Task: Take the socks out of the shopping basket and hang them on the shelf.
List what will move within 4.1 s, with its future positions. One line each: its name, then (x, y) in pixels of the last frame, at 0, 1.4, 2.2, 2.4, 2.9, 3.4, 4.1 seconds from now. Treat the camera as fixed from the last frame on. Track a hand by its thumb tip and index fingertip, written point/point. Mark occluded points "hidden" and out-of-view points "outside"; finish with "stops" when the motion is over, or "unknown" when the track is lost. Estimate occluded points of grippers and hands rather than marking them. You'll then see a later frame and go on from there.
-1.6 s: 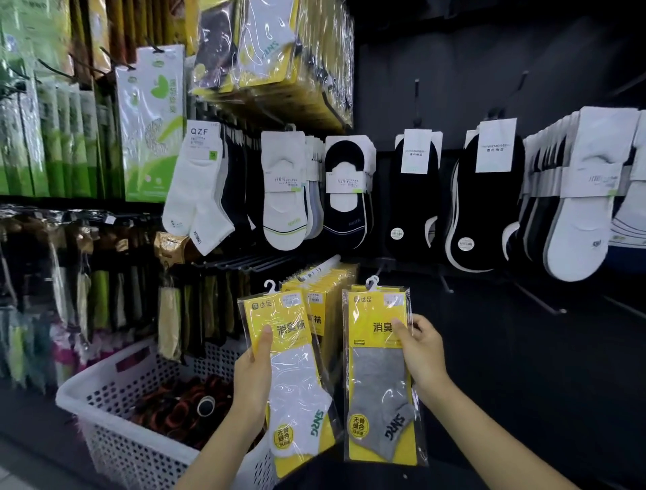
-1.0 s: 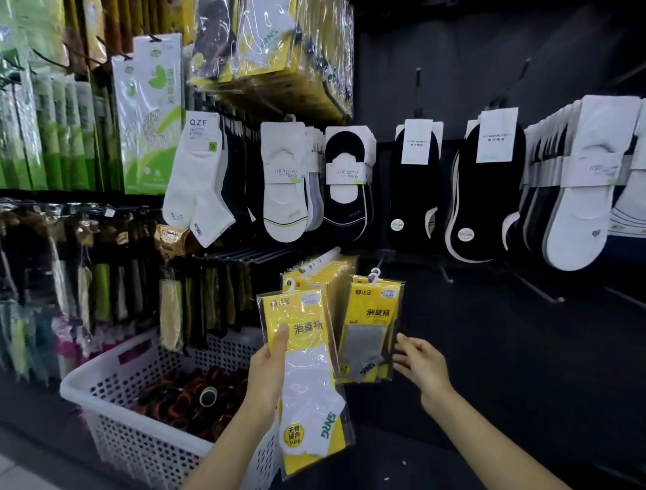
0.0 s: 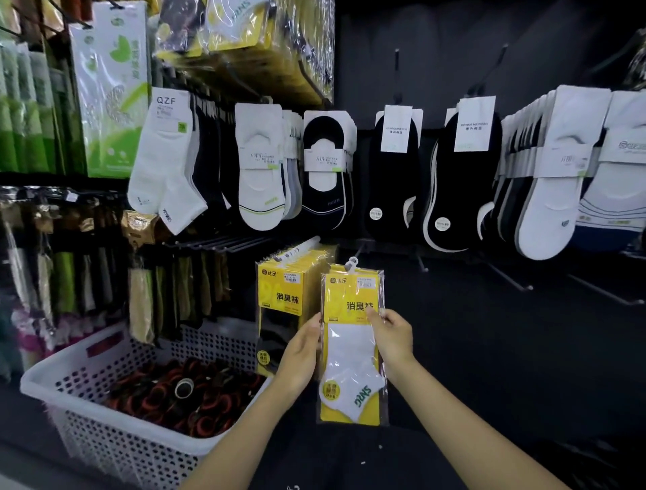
yellow pack of white socks: (352, 349) (348, 325) (348, 325) (348, 325) (348, 325) (348, 325) hidden
yellow pack of white socks: hidden outside outside outside outside (377, 396) (353, 328)
yellow pack of gray socks: hidden hidden hidden hidden (262, 489) (273, 431) (268, 367)
left hand: (318, 321)/(330, 312) outside outside outside (296, 482)/(303, 474) (260, 374)/(265, 375) (252, 327)/(252, 355)
right hand: (367, 309)/(366, 322) outside outside outside (326, 454)/(319, 451) (396, 344)/(390, 346) (367, 299)/(368, 314)

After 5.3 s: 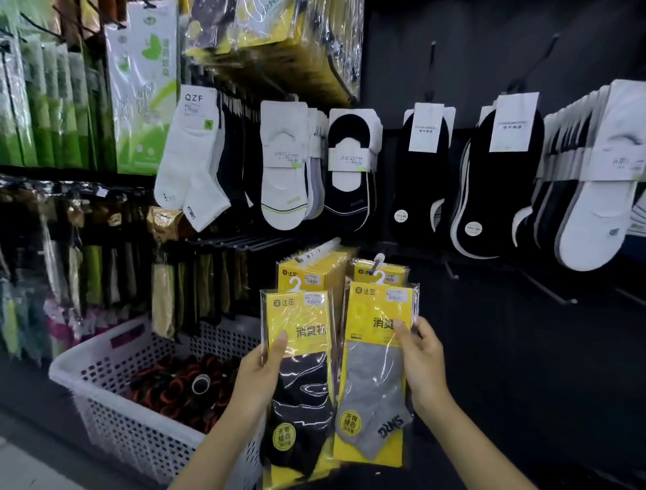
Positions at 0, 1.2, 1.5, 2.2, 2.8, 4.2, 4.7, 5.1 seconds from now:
yellow pack of gray socks: (376, 373) (383, 308) (383, 308) hidden hidden hidden hidden hidden
yellow pack of black socks: (299, 384) (323, 396) (339, 402) (369, 356) (375, 323) hidden hidden hidden
yellow pack of black socks: hidden hidden (302, 351) (287, 375) (304, 390) (375, 352) (370, 332) (362, 371)
left hand: (285, 331)/(284, 348) (316, 336)/(317, 335) (306, 325)/(318, 344) (271, 313)/(276, 330) (301, 332)/(310, 329) (352, 309)/(349, 297) (357, 296)/(342, 284) (322, 414)/(318, 399)
right hand: (394, 319)/(389, 321) (355, 339)/(353, 339) (366, 340)/(361, 338) (387, 303)/(383, 301) (384, 305)/(382, 314) (391, 285)/(394, 277) (384, 288)/(386, 294) (381, 411)/(388, 401)

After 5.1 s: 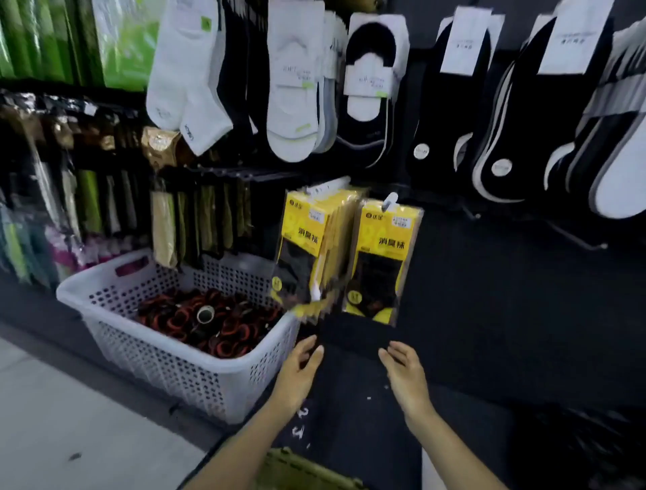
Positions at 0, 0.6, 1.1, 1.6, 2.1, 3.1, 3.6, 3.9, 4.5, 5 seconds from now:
yellow pack of gray socks: hidden outside outside outside outside outside outside (324, 442) (384, 313) (378, 272)
yellow pack of white socks: hidden hidden hidden hidden hidden hidden hidden hidden (282, 313) (287, 299)
left hand: (322, 348)/(319, 336) outside outside outside outside outside (307, 451)/(314, 438) (316, 392)/(321, 379) (272, 267)/(277, 277) (272, 251)/(266, 276)
right hand: (379, 350)/(387, 342) outside outside outside outside outside (337, 413)/(333, 401) (353, 361)/(357, 359) (406, 256)/(403, 255) (391, 237)/(397, 245)

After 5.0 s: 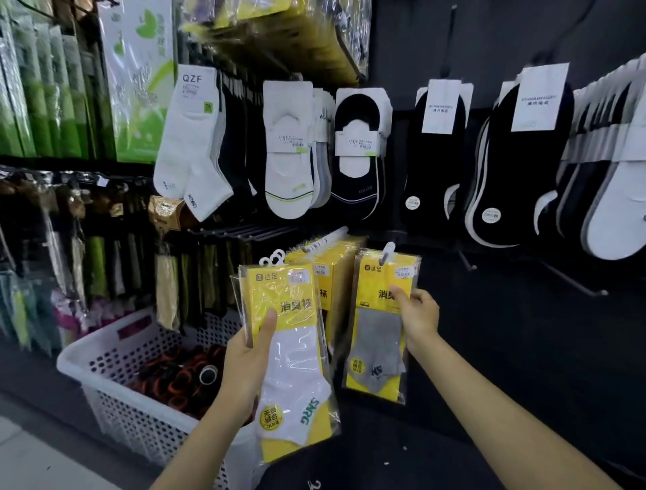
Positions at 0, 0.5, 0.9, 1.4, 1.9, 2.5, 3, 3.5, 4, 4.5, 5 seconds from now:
yellow pack of gray socks: (382, 325) (396, 299) (396, 299) (396, 299) hidden hidden hidden hidden hidden hidden hidden
yellow pack of white socks: (290, 362) (315, 383) (331, 398) (395, 361) (386, 320) (392, 290) (392, 290) hidden hidden hidden hidden
yellow pack of black socks: hidden hidden hidden (284, 369) (298, 371) (339, 389) (401, 358) (377, 329) (391, 303) hidden hidden
yellow pack of charcoal socks: hidden hidden hidden hidden hidden (301, 311) (297, 360) (290, 360) (333, 378) (381, 355) (382, 346)
left hand: (274, 311)/(269, 336) (307, 325)/(317, 330) (303, 324)/(315, 353) (257, 311)/(241, 351) (276, 310)/(262, 348) (323, 323)/(331, 330) (272, 307)/(264, 344) (265, 309)/(260, 343) (322, 320)/(336, 329) (360, 311)/(352, 294) (362, 311)/(354, 295)
right hand: (392, 284)/(399, 291) (359, 314)/(359, 308) (360, 332)/(356, 324) (408, 297)/(406, 292) (399, 290)/(409, 298) (370, 327)/(366, 332) (415, 296)/(412, 297) (395, 293)/(399, 299) (376, 320)/(369, 320) (401, 300)/(393, 294) (400, 298)/(394, 295)

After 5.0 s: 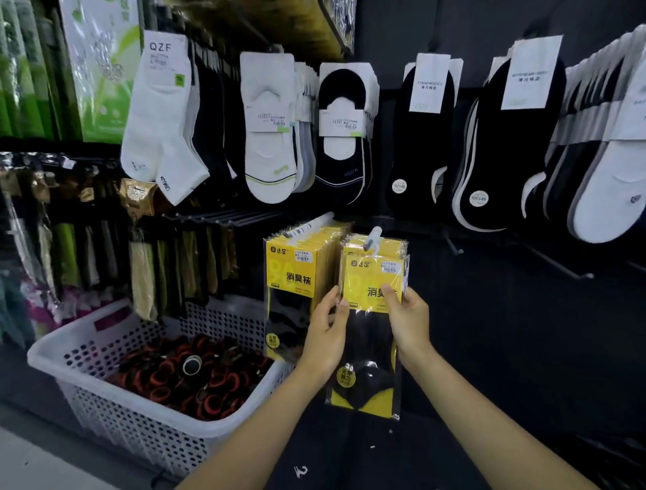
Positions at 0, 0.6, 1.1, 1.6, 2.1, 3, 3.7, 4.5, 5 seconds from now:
yellow pack of charcoal socks: (368, 333) (368, 318) (373, 289) stops
left hand: (347, 298)/(338, 282) (349, 285)/(338, 271) (326, 358)/(325, 348) outside outside outside outside outside (311, 377)/(308, 359)
right hand: (386, 284)/(379, 281) (380, 273)/(378, 272) (393, 347)/(394, 351) outside outside outside outside outside (354, 386)/(347, 374)

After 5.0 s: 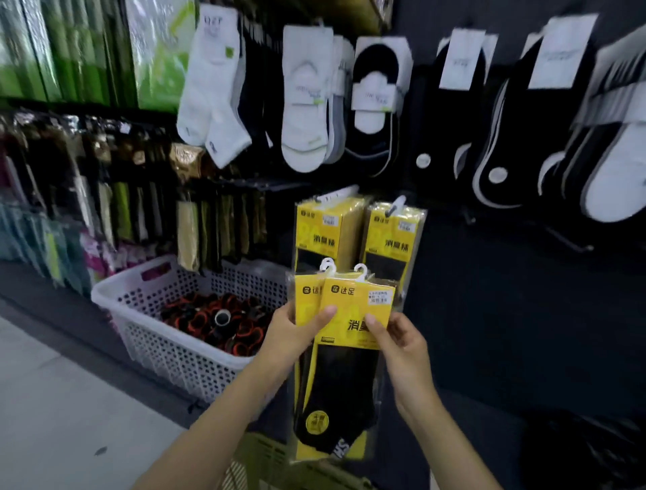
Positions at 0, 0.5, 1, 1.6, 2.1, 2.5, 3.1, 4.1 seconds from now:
yellow pack of black socks: (341, 369) (398, 300) (384, 264) (400, 200) (400, 200) hidden hidden hidden
yellow pack of black socks: (305, 333) (300, 291) (300, 284) (338, 300) (375, 304) (380, 299) (384, 262) hidden
yellow pack of black socks: hidden hidden hidden hidden (311, 293) (303, 293) (319, 302) (379, 290)
left hand: (335, 308)/(331, 299) (297, 216)/(281, 245) (289, 207)/(278, 230) (332, 223)/(334, 237) (299, 220)/(292, 245) (292, 225)/(295, 246) (310, 233)/(314, 253) (288, 221)/(281, 237)
right hand: (369, 320)/(364, 313) (412, 247)/(409, 249) (398, 240)/(399, 250) (359, 243)/(365, 239) (396, 248)/(396, 244) (400, 243)/(396, 245) (393, 256)/(389, 261) (399, 231)/(395, 227)

